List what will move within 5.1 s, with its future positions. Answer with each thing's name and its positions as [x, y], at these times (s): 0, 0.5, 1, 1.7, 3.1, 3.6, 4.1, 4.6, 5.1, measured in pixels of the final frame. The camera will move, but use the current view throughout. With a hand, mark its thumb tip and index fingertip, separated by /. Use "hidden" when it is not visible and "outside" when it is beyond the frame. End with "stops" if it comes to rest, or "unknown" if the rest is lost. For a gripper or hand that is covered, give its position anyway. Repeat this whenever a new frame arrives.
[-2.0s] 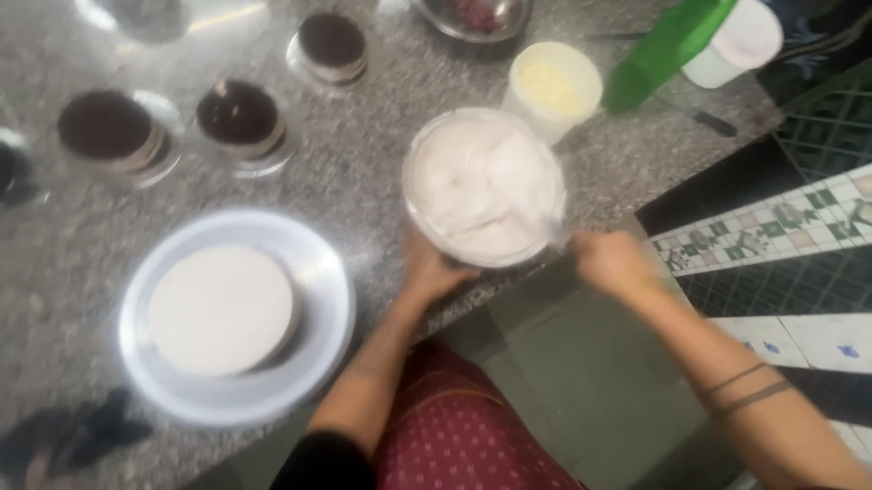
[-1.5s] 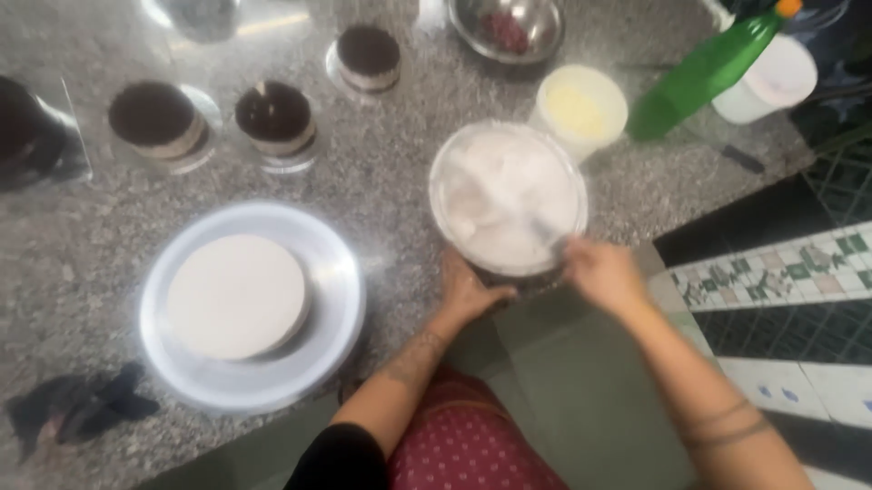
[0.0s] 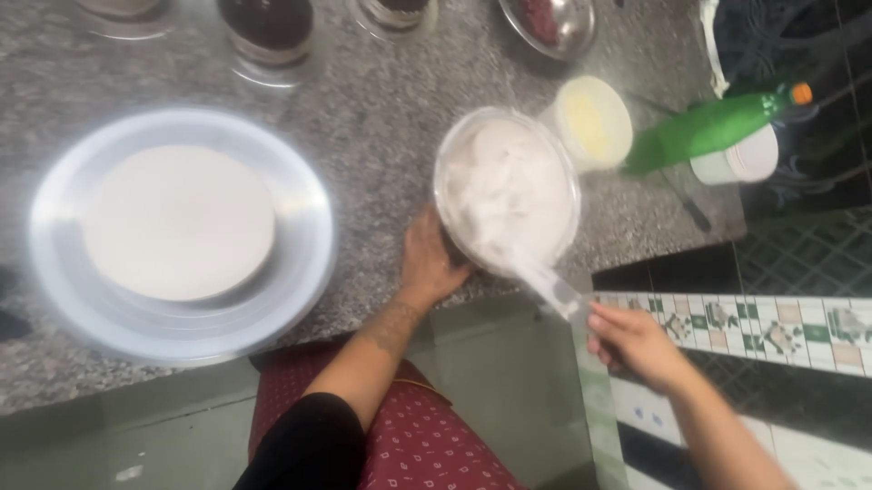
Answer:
long metal icing spatula with black handle: [552, 289] [530, 245] [642, 279] [544, 287] hidden outside [157, 460] [443, 338] [480, 338]
crumpled black cloth: [11, 325] [11, 325] [11, 325] [11, 325] [11, 325] outside outside outside outside
round metal turntable with white frosted cake: [183, 234] [183, 234] [183, 234] [183, 234] [183, 234] [183, 234] [183, 234] [182, 279] [185, 271]
left hand: [476, 262]/[430, 205] [472, 262]/[426, 206] [476, 264]/[431, 213] [470, 264]/[429, 210] outside outside outside [83, 195]/[104, 195] [132, 381]/[165, 361]
right hand: [592, 318]/[579, 308] [539, 308]/[541, 279] [723, 344]/[685, 300] [565, 347]/[564, 341] unknown

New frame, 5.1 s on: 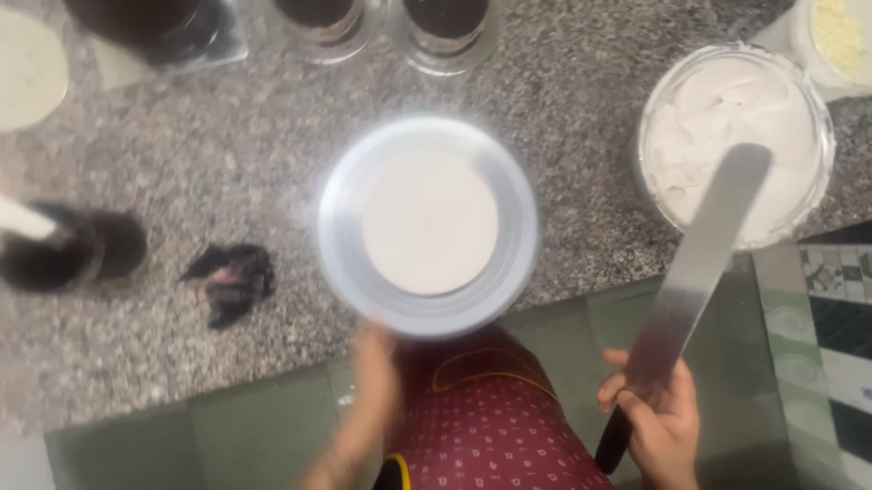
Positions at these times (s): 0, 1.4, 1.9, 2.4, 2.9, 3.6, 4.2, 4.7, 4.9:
long metal icing spatula with black handle: [689, 289] [524, 317] [519, 316] [519, 321] [517, 314] [513, 315] [602, 322] [664, 327] [717, 337]
round metal turntable with white frosted cake: [429, 226] [449, 232] [449, 232] [449, 232] [449, 232] [449, 232] [449, 232] [430, 232] [451, 230]
left hand: [377, 317]/[391, 303] [585, 405]/[586, 373] [583, 409]/[585, 378] [588, 413]/[588, 386] [583, 409]/[585, 379] [580, 407]/[580, 380] [521, 428]/[522, 372] [317, 276]/[330, 274] [369, 144]/[379, 152]
right hand: [627, 393]/[647, 348] [571, 421]/[565, 373] [571, 423]/[565, 375] [576, 432]/[567, 377] [577, 428]/[566, 371] [576, 432]/[563, 378] [656, 366]/[661, 326] [639, 393]/[665, 362] [665, 407]/[701, 371]

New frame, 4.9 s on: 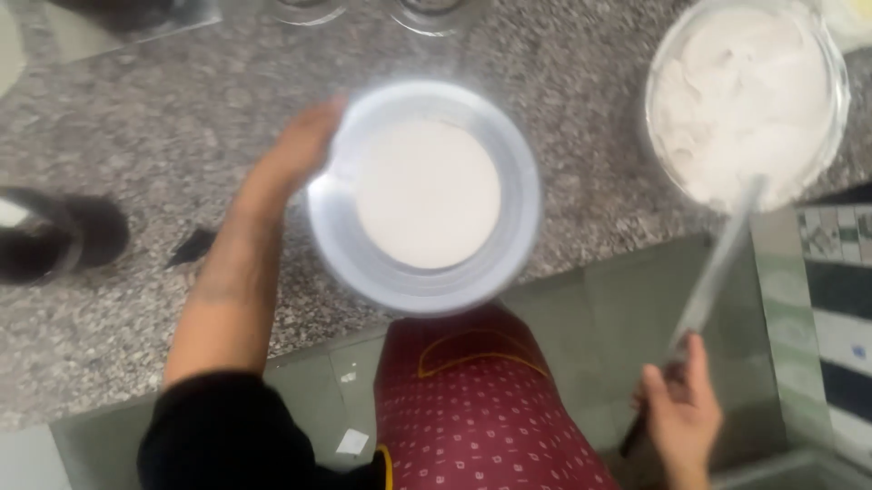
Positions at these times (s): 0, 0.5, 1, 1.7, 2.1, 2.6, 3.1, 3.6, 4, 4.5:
long metal icing spatula with black handle: [704, 302] [689, 256] [563, 283] [526, 322] [521, 321] [519, 324] [523, 325] [524, 327] [525, 331] [581, 231]
round metal turntable with white frosted cake: [425, 196] [405, 197] stops
left hand: [330, 104]/[344, 113] [478, 371]/[479, 348] [549, 319]/[580, 303] [512, 347]/[534, 340] [506, 346]/[526, 339] [503, 349]/[522, 339] [502, 352]/[521, 343] [503, 354]/[521, 343] [505, 350]/[522, 340] [572, 307]/[570, 281]
right hand: [647, 374]/[686, 338] [642, 357]/[678, 305] [576, 378]/[571, 327] [533, 414]/[540, 405] [531, 415]/[537, 406] [530, 417]/[535, 407] [535, 420]/[540, 410] [534, 422]/[541, 413] [532, 414]/[540, 405] [568, 313]/[578, 283]

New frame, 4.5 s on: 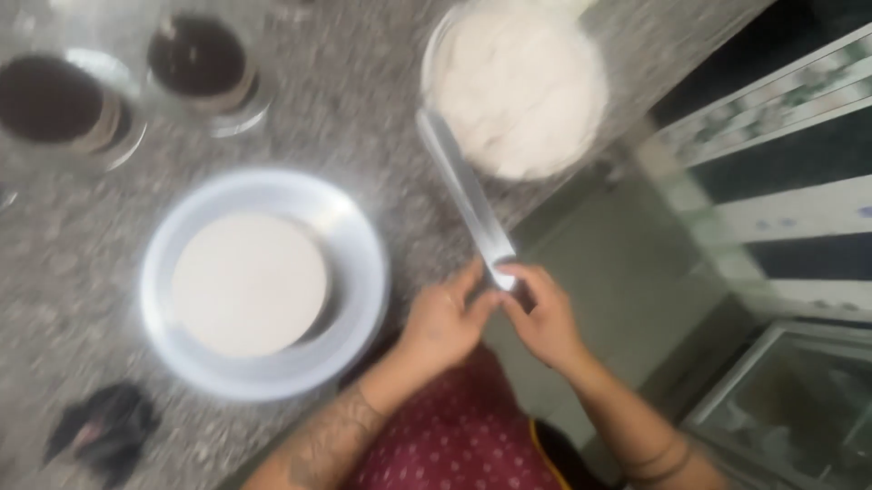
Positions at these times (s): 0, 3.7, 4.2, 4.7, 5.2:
long metal icing spatula with black handle: [480, 220] hidden hidden hidden [544, 178]
crumpled black cloth: [105, 431] [105, 431] [105, 431] [105, 431] [123, 377]
round metal turntable with white frosted cake: [266, 283] [340, 239] [342, 215] [320, 202] [287, 229]
left hand: [489, 297]/[485, 271] [338, 341]/[342, 307] [334, 328]/[342, 295] [286, 313]/[297, 292] [151, 386]/[100, 400]

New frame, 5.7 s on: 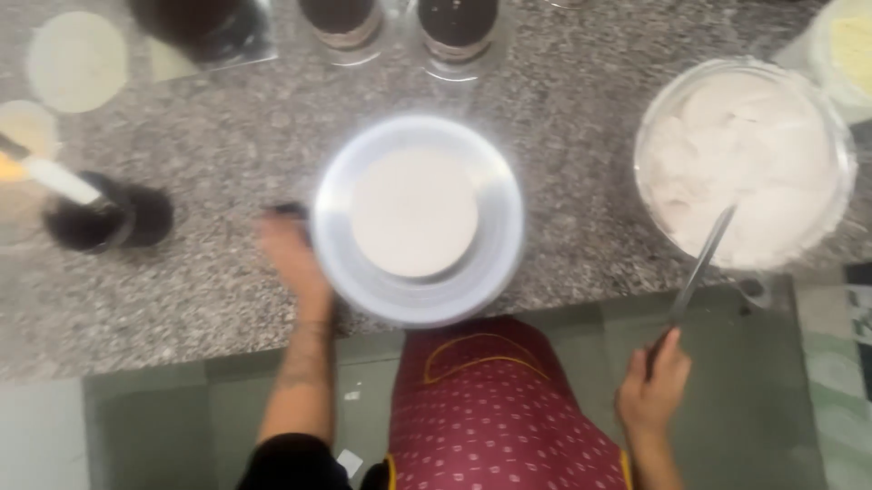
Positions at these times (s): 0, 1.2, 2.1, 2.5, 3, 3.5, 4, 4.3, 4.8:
long metal icing spatula with black handle: [688, 293] [531, 245] [542, 279] [491, 303] [479, 322] stops
crumpled black cloth: [289, 220] [259, 325] stops
round metal turntable with white frosted cake: [417, 219] [417, 219] [381, 233] [396, 237] stops
left hand: [314, 227]/[281, 214] [258, 266]/[256, 261] [315, 289]/[323, 270] [492, 435]/[499, 360] [547, 409]/[551, 371] [551, 404]/[552, 374] stops
right hand: [630, 354]/[663, 326] [531, 343]/[517, 323] [535, 313]/[542, 271] [532, 394]/[533, 334] [545, 422]/[535, 370] [554, 427]/[538, 370] stops

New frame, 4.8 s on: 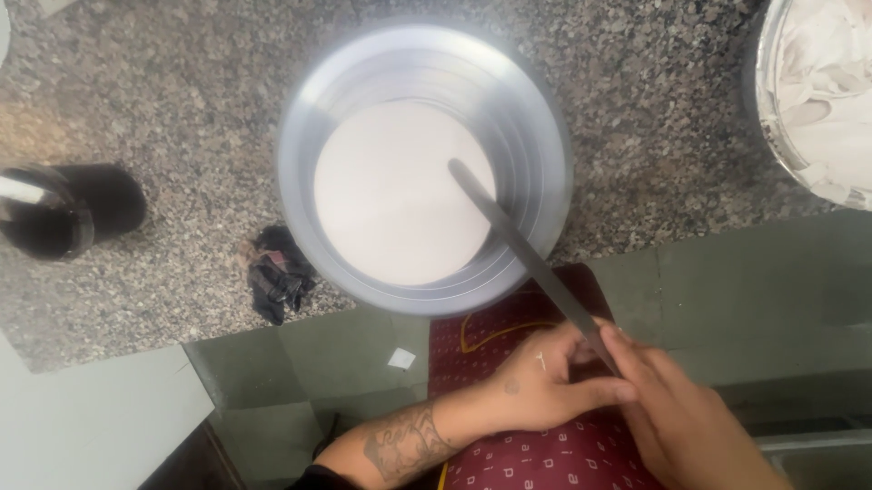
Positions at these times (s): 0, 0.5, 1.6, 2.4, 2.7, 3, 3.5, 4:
long metal icing spatula with black handle: [538, 269] [537, 273] [717, 270] [614, 243] [601, 250] [596, 251] [595, 256] [593, 259]
round metal turntable with white frosted cake: [424, 167] [424, 167] [435, 172] stops
left hand: [627, 395]/[628, 353] [629, 402]/[628, 359] [377, 274]/[381, 251] [384, 256]/[393, 244] [363, 246]/[370, 231] [375, 255]/[372, 230] [364, 252]/[360, 230] [354, 246]/[354, 225]
right hand: [623, 400]/[610, 329] [627, 409]/[609, 328] [684, 338]/[721, 312] [627, 350]/[634, 292] [622, 356]/[626, 298] [623, 358]/[625, 302] [619, 359]/[621, 304] [620, 361]/[620, 307]

